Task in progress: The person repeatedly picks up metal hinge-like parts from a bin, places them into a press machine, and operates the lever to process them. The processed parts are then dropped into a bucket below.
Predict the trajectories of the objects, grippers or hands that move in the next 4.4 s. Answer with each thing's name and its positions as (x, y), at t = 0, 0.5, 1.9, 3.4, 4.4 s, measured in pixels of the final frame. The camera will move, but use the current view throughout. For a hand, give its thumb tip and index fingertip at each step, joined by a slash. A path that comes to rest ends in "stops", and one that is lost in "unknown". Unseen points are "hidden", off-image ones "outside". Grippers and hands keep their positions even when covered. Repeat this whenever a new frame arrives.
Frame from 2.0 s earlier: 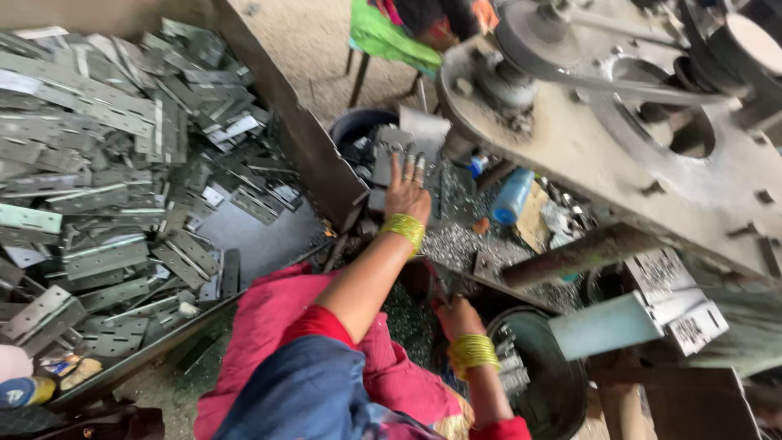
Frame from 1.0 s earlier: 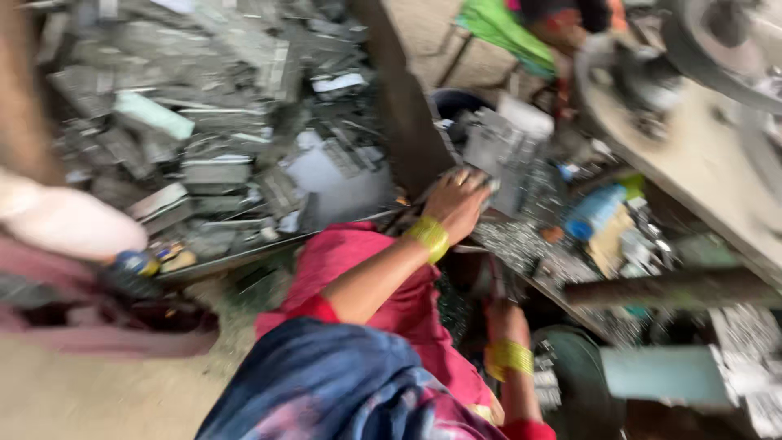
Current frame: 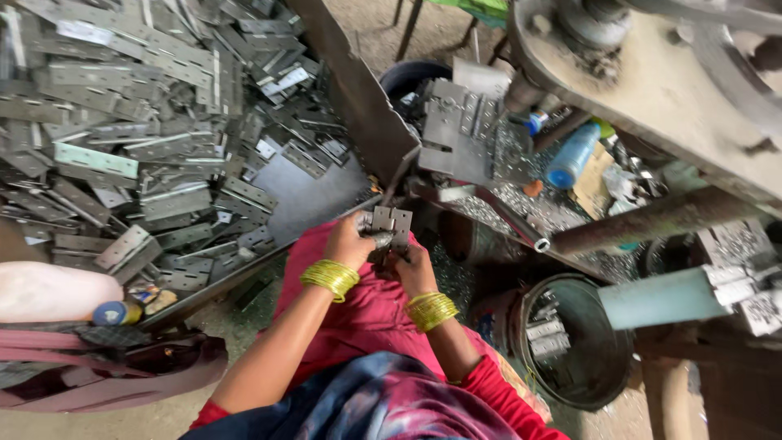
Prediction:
bent metal press lever: (495, 205) (499, 206) (479, 248) (516, 209) (475, 247)
steel hinge: (390, 227) (480, 148) (469, 130) (503, 127) (463, 139)
left hand: (389, 240)/(388, 223) (478, 167)/(482, 168) (469, 167)/(463, 164) (516, 150)/(508, 149) (469, 171)/(462, 163)
right hand: (389, 254)/(383, 252) (506, 206)/(527, 180) (482, 264)/(494, 261) (516, 213)/(542, 198) (479, 272)/(490, 270)

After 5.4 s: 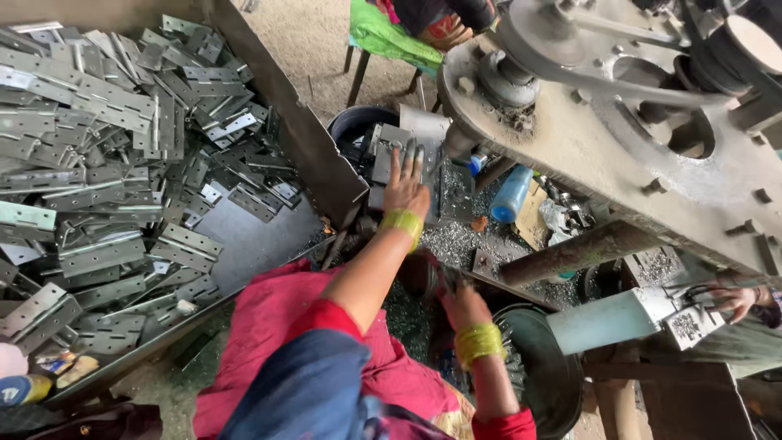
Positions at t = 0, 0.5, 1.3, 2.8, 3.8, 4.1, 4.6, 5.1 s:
bent metal press lever: (441, 271) (440, 273) (435, 246) (435, 281) (428, 283) (426, 286) (426, 288) (444, 263)
steel hinge: hidden hidden (187, 208) (413, 181) (409, 171) (415, 163) (412, 153) (419, 229)
left hand: (415, 200)/(412, 200) (413, 197)/(413, 181) (213, 226)/(216, 222) (418, 206)/(413, 211) (416, 202)/(412, 190) (420, 187)/(429, 163) (419, 177)/(416, 166) (407, 235)/(420, 226)
right hand: (437, 298)/(449, 291) (441, 300)/(453, 293) (472, 258)/(480, 243) (426, 309)/(440, 302) (427, 304)/(438, 307) (431, 301)/(444, 306) (427, 312)/(439, 311) (458, 251)/(484, 233)

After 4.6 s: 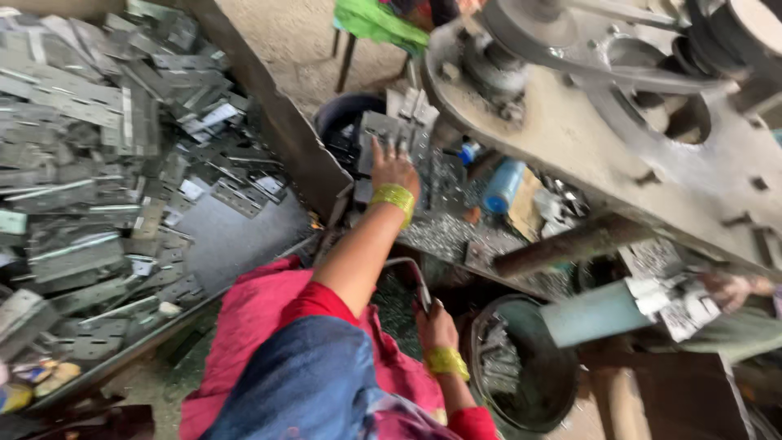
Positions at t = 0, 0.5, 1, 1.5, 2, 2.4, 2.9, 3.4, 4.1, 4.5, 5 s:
bent metal press lever: (418, 279) (435, 255) (431, 247) (419, 279) (422, 277) (419, 275) (419, 274) (421, 274) (434, 251) (437, 238) (435, 238)
steel hinge: (401, 142) (412, 227) (400, 190) (403, 173) (401, 166) (398, 161) (395, 153) (385, 148) (400, 127) stops
steel hinge: hidden hidden hidden hidden hidden hidden hidden hidden (256, 167) (253, 226) (407, 191)
left hand: (409, 166)/(405, 154) (397, 227)/(410, 216) (401, 219)/(399, 214) (413, 203)/(405, 205) (409, 199)/(402, 194) (406, 191)/(402, 178) (403, 189)/(404, 176) (401, 178)/(402, 148) (275, 171)/(274, 173) (255, 233)/(255, 218) (416, 217)/(418, 190)
right hand: (420, 303)/(432, 302) (448, 242)/(474, 223) (447, 240)/(462, 234) (414, 299)/(428, 297) (421, 293)/(435, 293) (419, 293)/(432, 293) (415, 295)/(430, 298) (417, 304)/(431, 305) (462, 257)/(473, 251) (363, 269)/(367, 253) (451, 243)/(460, 236)

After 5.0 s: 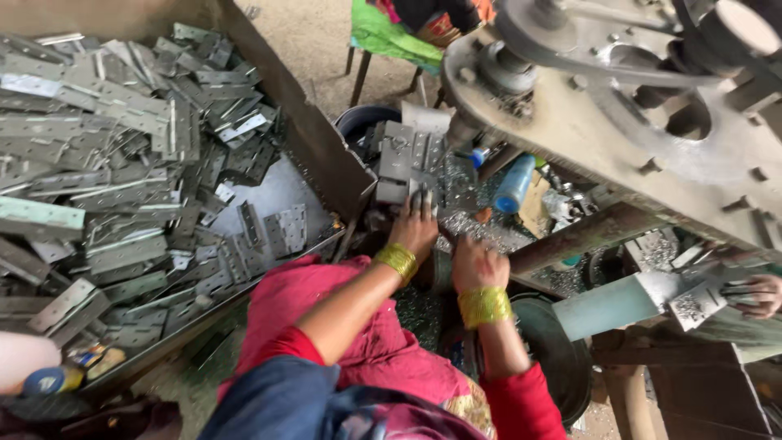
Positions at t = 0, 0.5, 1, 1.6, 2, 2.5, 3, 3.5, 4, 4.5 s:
bent metal press lever: (450, 238) (443, 269) (435, 278) (439, 276) (434, 281) (445, 254) (444, 249) (434, 280) stops
steel hinge: (422, 196) (419, 178) (419, 167) (417, 159) (417, 152) (445, 200) (417, 192) (418, 166) (417, 166) (411, 159)
left hand: (431, 219)/(432, 194) (432, 208)/(420, 206) (427, 198)/(419, 185) (419, 188)/(421, 163) (425, 174)/(420, 163) (427, 210)/(437, 203) (423, 218)/(413, 214) (425, 202)/(419, 203) (425, 196)/(417, 194) (421, 195)/(419, 184)
right hand: (465, 244)/(473, 237) (442, 289)/(453, 289) (437, 297)/(449, 302) (440, 299)/(451, 300) (432, 307)/(444, 311) (459, 252)/(474, 246) (455, 249)/(471, 244) (435, 294)/(450, 291) stops

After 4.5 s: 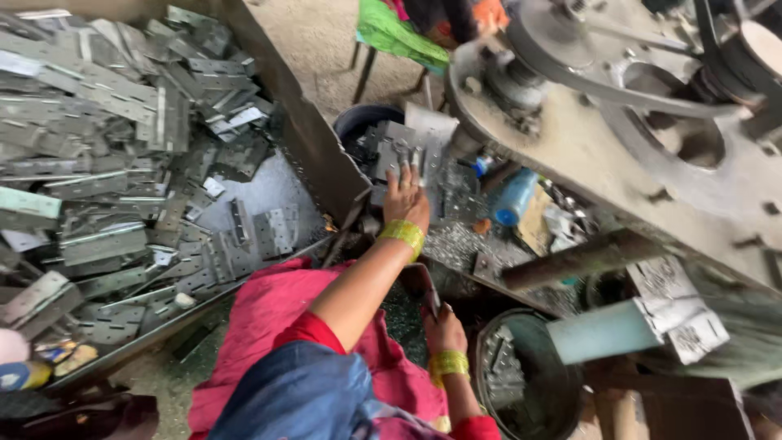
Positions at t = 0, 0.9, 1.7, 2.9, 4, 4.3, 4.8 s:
bent metal press lever: (429, 285) (438, 255) (442, 259) (429, 282) (427, 287) (437, 280) (450, 268)
steel hinge: (412, 163) (426, 156) (426, 156) hidden hidden hidden hidden
steel hinge: (241, 220) (231, 212) (426, 195) (412, 174) (417, 157) (416, 152) (447, 169)
left hand: (420, 200)/(419, 188) (263, 216)/(259, 210) (425, 215)/(423, 208) (423, 213)/(418, 211) (423, 188)/(418, 185) (425, 190)/(423, 179) (441, 198)/(443, 190)
right hand: (430, 306)/(442, 301) (469, 265)/(478, 263) (456, 266)/(462, 262) (432, 302)/(440, 304) (429, 305)/(440, 308) (436, 300)/(454, 294) (463, 253)/(471, 250)

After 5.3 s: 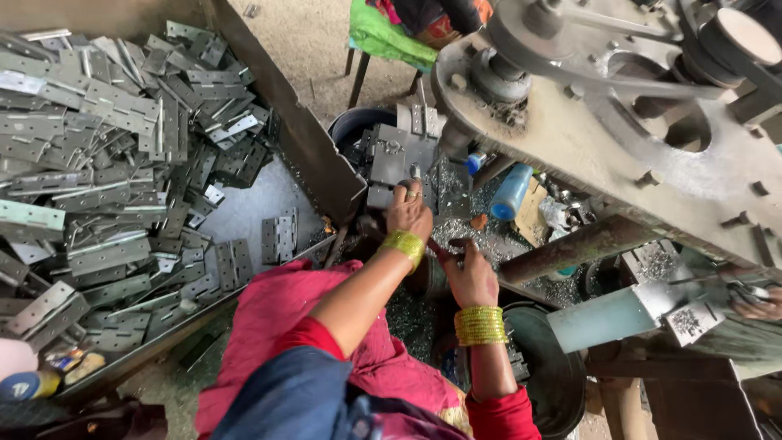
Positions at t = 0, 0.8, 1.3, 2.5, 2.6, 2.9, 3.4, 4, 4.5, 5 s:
bent metal press lever: (440, 253) (427, 285) (429, 282) (437, 255) (438, 256) (437, 259) (438, 277) (428, 282) (433, 283) (437, 278)
steel hinge: (415, 178) (412, 170) (408, 165) (418, 148) stops
steel hinge: (233, 264) (233, 264) (233, 264) (211, 231) (199, 233) (226, 232) (418, 198) (408, 183) (409, 174) (410, 161)
left hand: (421, 217)/(413, 215) (419, 201)/(413, 204) (415, 195)/(412, 181) (244, 242)/(234, 220) (243, 247)/(226, 229) (257, 253)/(253, 242) (431, 226)/(429, 212) (419, 209)/(414, 203) (416, 195)/(418, 179) (418, 191)/(418, 178)
right hand: (446, 253)/(458, 246) (431, 303)/(443, 302) (426, 304)/(438, 303) (444, 288)/(462, 285) (443, 290)/(461, 286) (439, 293)/(456, 291) (431, 296)/(446, 289) (426, 304)/(439, 304) (430, 298)/(445, 296) (436, 300)/(451, 303)

